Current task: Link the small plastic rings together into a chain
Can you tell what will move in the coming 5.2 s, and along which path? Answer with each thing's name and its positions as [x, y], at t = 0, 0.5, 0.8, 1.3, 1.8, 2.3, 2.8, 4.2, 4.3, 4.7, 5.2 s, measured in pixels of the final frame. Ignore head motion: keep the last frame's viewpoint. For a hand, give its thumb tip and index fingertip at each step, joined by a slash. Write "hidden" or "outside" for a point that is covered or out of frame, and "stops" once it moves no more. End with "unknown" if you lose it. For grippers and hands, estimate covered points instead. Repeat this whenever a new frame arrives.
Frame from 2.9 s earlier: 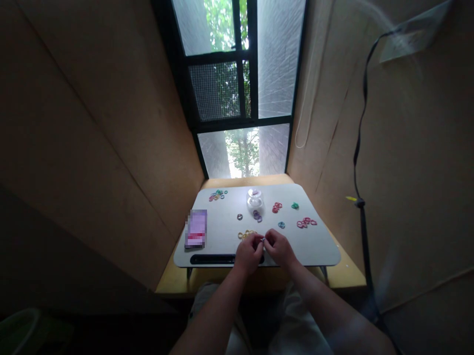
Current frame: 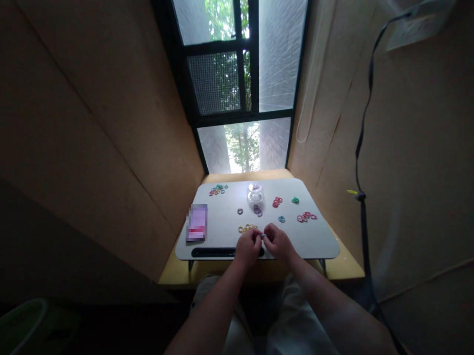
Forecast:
right hand: [265, 237]/[266, 237] [264, 234]/[266, 239] [263, 234]/[267, 239] [264, 234]/[261, 234] [264, 234]/[262, 236] [264, 235]/[262, 237] [264, 237]/[259, 228] [265, 235]/[265, 237] stops

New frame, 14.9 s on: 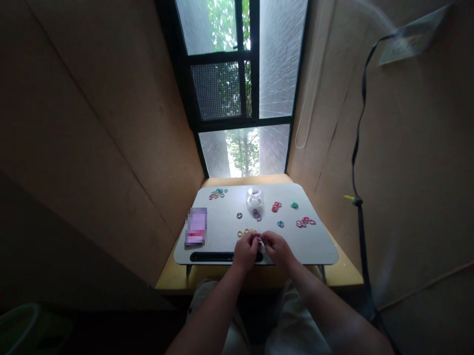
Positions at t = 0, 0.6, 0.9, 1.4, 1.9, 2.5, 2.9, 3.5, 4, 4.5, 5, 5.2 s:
right hand: [265, 242]/[260, 244] [268, 242]/[261, 242] [272, 240]/[264, 235] [268, 235]/[266, 235] [266, 239]/[264, 240] [265, 240]/[263, 239] [265, 240]/[264, 240] stops

